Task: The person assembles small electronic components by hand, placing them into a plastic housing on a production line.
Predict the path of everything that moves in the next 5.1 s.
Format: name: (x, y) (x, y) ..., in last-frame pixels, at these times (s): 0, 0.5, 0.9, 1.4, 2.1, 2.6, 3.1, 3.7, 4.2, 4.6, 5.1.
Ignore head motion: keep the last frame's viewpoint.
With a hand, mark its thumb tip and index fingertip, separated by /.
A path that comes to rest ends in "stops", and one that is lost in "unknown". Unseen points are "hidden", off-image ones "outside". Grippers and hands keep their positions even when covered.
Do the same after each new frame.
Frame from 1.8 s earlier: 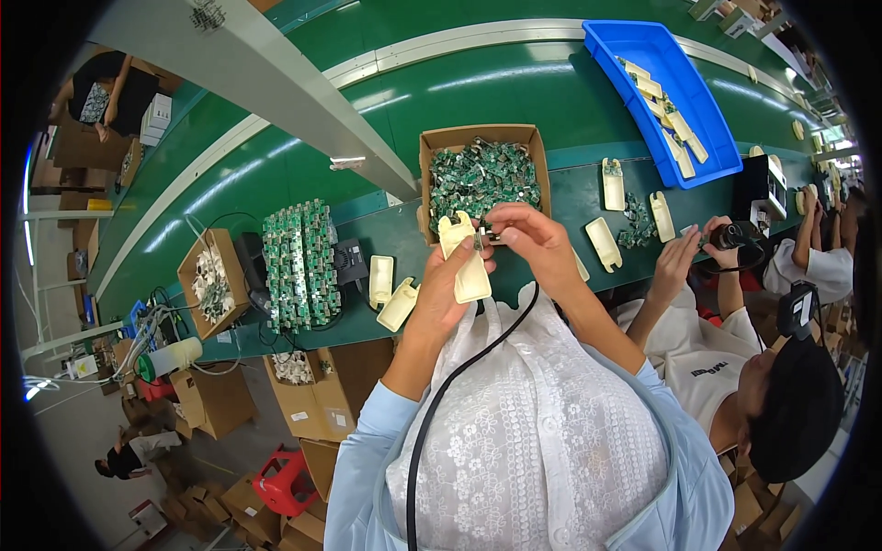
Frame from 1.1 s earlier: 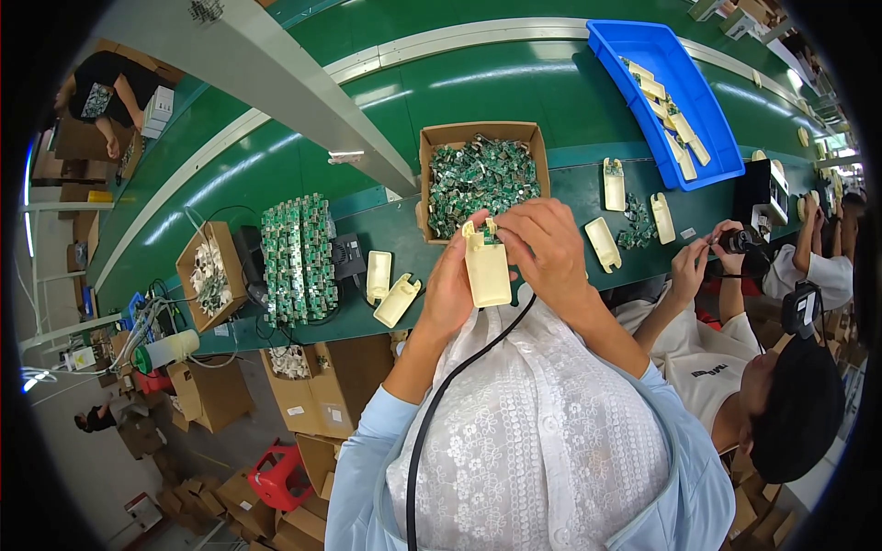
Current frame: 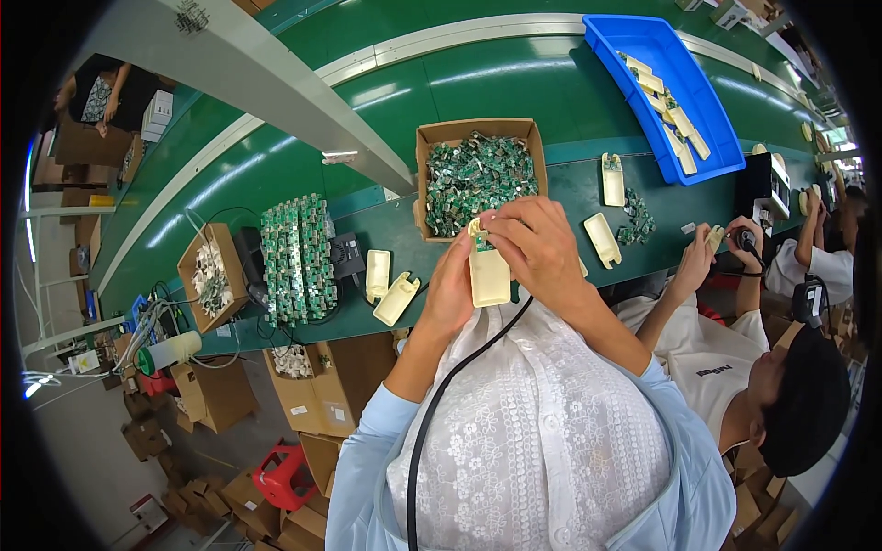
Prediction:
cream plastic housing: (489, 270) (482, 272) (483, 277) (480, 283) (475, 269) (477, 266) (537, 228) (683, 213) (677, 222) stops
cream plastic housing: (602, 240) (602, 240) (602, 240) (602, 240) (602, 240) (602, 240) (602, 240) (602, 240) (598, 238) (476, 283) (461, 277)
small green circuit board: (482, 241) (477, 245) (481, 250) (479, 255) (473, 243) (471, 239) (526, 213) (681, 207) stops
left hand: (465, 234)/(491, 214) (466, 240)/(488, 216) (471, 246)/(487, 222) (468, 248)/(483, 222) (456, 245)/(473, 224) (453, 246)/(470, 224) (462, 237)/(469, 212) (433, 254)/(444, 245) (455, 252)/(466, 243) (473, 247)/(491, 238) (454, 255)/(463, 235)
right hand: (496, 237)/(494, 224) (496, 242)/(493, 230) (494, 246)/(491, 234) (493, 249)/(488, 235) (493, 243)/(480, 221) (489, 247)/(473, 219) (483, 261)/(492, 214) (665, 221)/(683, 209) (604, 255)/(611, 245) (517, 243)/(505, 228) (503, 199)/(506, 186)

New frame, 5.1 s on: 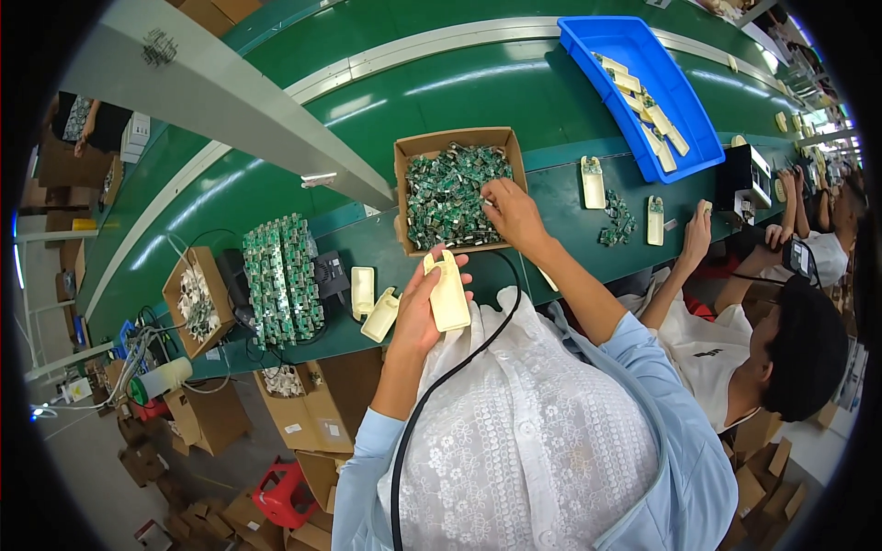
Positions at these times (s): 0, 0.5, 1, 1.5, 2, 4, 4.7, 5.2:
small green circuit board: hidden hidden (468, 206) (465, 223) (442, 265) stops
left hand: (438, 269)/(446, 248) (431, 261)/(450, 242) (421, 259)/(442, 242) (412, 257)/(431, 234) (431, 259)/(451, 232) (434, 265)/(442, 236) stops
right hand: (483, 208)/(486, 195) (482, 220)/(477, 208) (478, 213)/(472, 202) (472, 224)/(468, 212) (462, 256)/(457, 244) (465, 256)/(448, 230) (469, 258)/(450, 230) (461, 266)/(443, 232)

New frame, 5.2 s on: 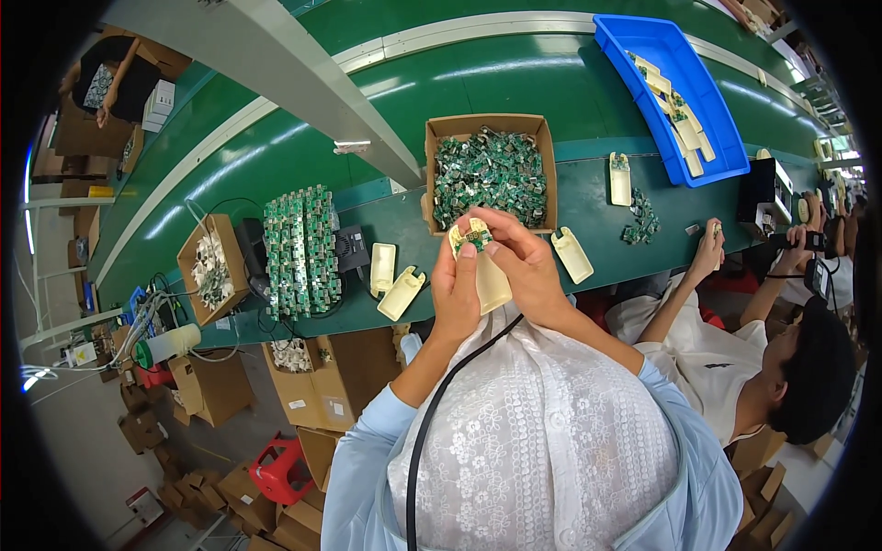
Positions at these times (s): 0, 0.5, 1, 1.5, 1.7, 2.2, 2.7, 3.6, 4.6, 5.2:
cream plastic housing: (484, 269) (522, 235) (681, 209) (681, 218) stops
cream plastic housing: (572, 255) (572, 255) (572, 255) (557, 248) (510, 246) (512, 248) (521, 272) (515, 275) (509, 264) (510, 264)
small green circuit board: (477, 238) (501, 220) (680, 204) stops
small green circuit board: hidden hidden hidden hidden hidden (601, 219) (521, 242) (513, 245) (503, 240) (502, 238)
left hand: (465, 246)/(469, 217) (474, 234)/(478, 208) (482, 248)/(495, 235) (515, 251)/(523, 235) (505, 245)/(514, 229) (505, 245)/(517, 230) (500, 244)/(512, 224) (500, 247)/(509, 225) (484, 245)/(489, 221) (493, 242)/(500, 218)
right hand: (489, 248)/(474, 212) (505, 264)/(521, 209) (663, 222)/(679, 208) (567, 259)/(570, 257) (609, 240)/(613, 237) (605, 223)/(608, 214) (537, 243)/(534, 227) (525, 248)/(522, 232) (520, 239)/(506, 215) (522, 237)/(507, 214)

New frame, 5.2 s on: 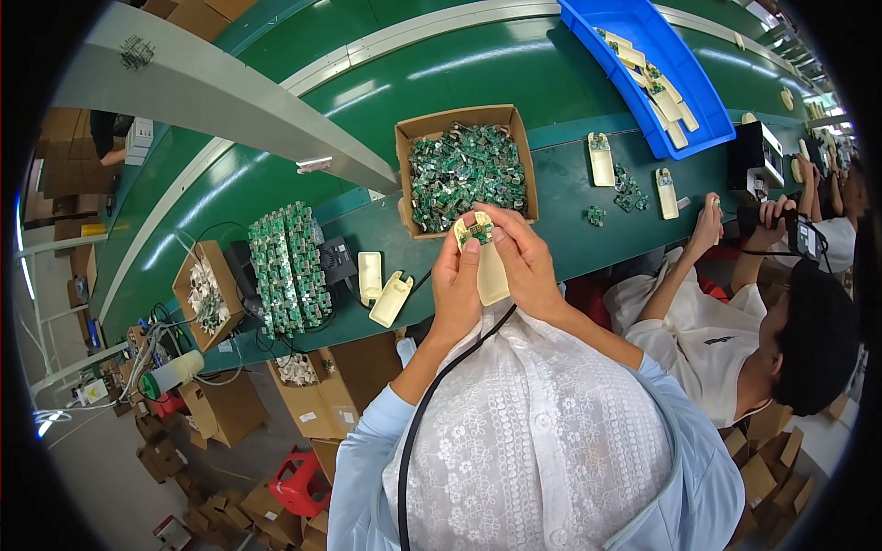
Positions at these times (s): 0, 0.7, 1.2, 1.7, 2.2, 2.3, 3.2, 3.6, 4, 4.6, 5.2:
cream plastic housing: (487, 262) (485, 266) (478, 267) (478, 268) (481, 270) (479, 267) (477, 270) (480, 270) (476, 270) (464, 258) (585, 309)
cream plastic housing: (369, 277) (369, 277) (369, 277) (369, 277) (369, 277) (369, 277) (369, 277) (369, 277) (369, 277) (369, 277) (358, 263)
small green circuit board: (478, 234) (481, 238) (473, 238) (474, 238) (475, 238) (475, 237) (480, 238) (481, 235) (482, 240) (493, 276) hidden
left hand: (470, 239)/(476, 214) (466, 248)/(476, 219) (459, 244)/(468, 218) (457, 241)/(469, 218) (457, 239)/(471, 220) (450, 238)/(471, 222) (454, 234)/(478, 209) (457, 236)/(478, 213) (452, 237)/(465, 207) (443, 244)/(459, 209) (357, 277)/(363, 253)
right hand: (498, 231)/(480, 210) (490, 248)/(483, 223) (488, 247)/(473, 221) unknown

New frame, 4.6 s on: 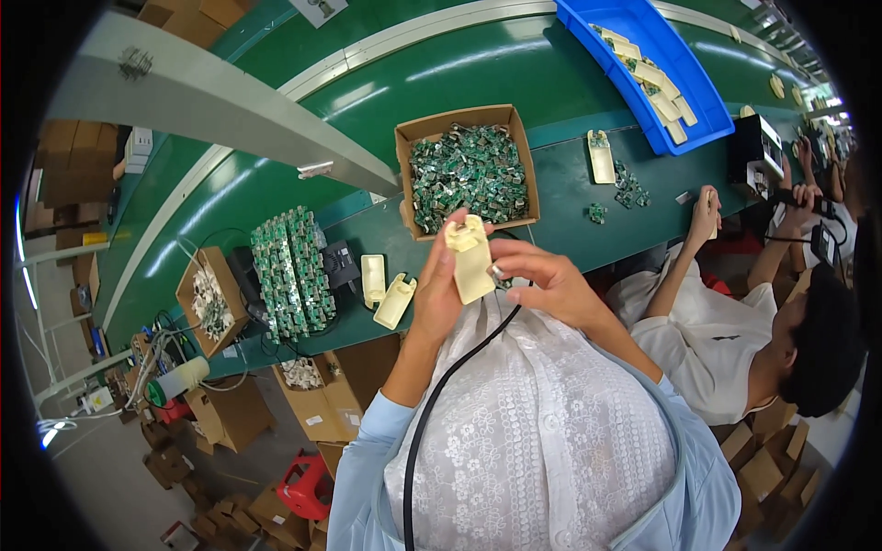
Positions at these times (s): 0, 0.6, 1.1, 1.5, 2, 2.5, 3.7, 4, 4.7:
cream plastic housing: (470, 259) (590, 309) (637, 451) hidden hidden hidden hidden hidden hidden
cream plastic housing: (373, 280) (359, 261) (350, 249) (343, 240) (473, 252) (485, 268) stops
small green circuit board: (499, 277) hidden hidden hidden (480, 251) (493, 238) (480, 250) stops
left hand: (449, 244)/(465, 210) (362, 277)/(368, 254) (358, 247)/(358, 236) (350, 266)/(348, 249) (479, 268)/(477, 219) (461, 235)/(486, 209) (465, 248)/(480, 222) (463, 251)/(474, 223) (460, 249)/(466, 220)
right hand: (514, 291)/(498, 264) (594, 329)/(591, 314) (625, 458)/(621, 457) (604, 350)/(600, 342) (500, 266)/(488, 232) (515, 253)/(505, 221) (500, 252)/(484, 223) (497, 248)/(481, 220) (492, 245)/(477, 220)

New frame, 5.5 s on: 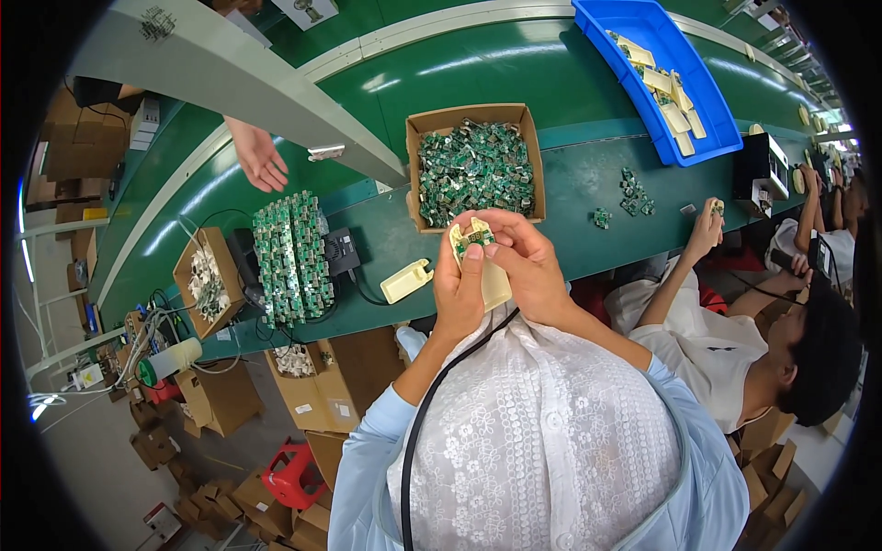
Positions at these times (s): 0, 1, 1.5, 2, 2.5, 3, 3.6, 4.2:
cream plastic housing: (487, 267) (470, 261) (548, 207) (601, 158) (600, 169) stops
cream plastic housing: (407, 281) (407, 281) (407, 281) (415, 268) (395, 267) (447, 231) (449, 243) (458, 255)
small green circuit board: (478, 241) (462, 237) (543, 192) (599, 152) stops
small green circuit board: hidden hidden hidden hidden hidden (490, 197) (471, 234) (454, 238)
left hand: (473, 245)/(468, 215) (449, 236)/(457, 207) (440, 255)/(438, 236) (420, 282)/(404, 258) (396, 254)/(394, 243) (449, 218)/(449, 199) (443, 223)/(450, 204) (426, 231)/(458, 205)
right hand: (489, 249)/(476, 213) (487, 252)/(481, 209) (542, 225)/(560, 184) (595, 169)/(611, 150) (469, 198)/(459, 180) (494, 177)/(486, 181) (488, 227)/(471, 219) (471, 236)/(462, 221)

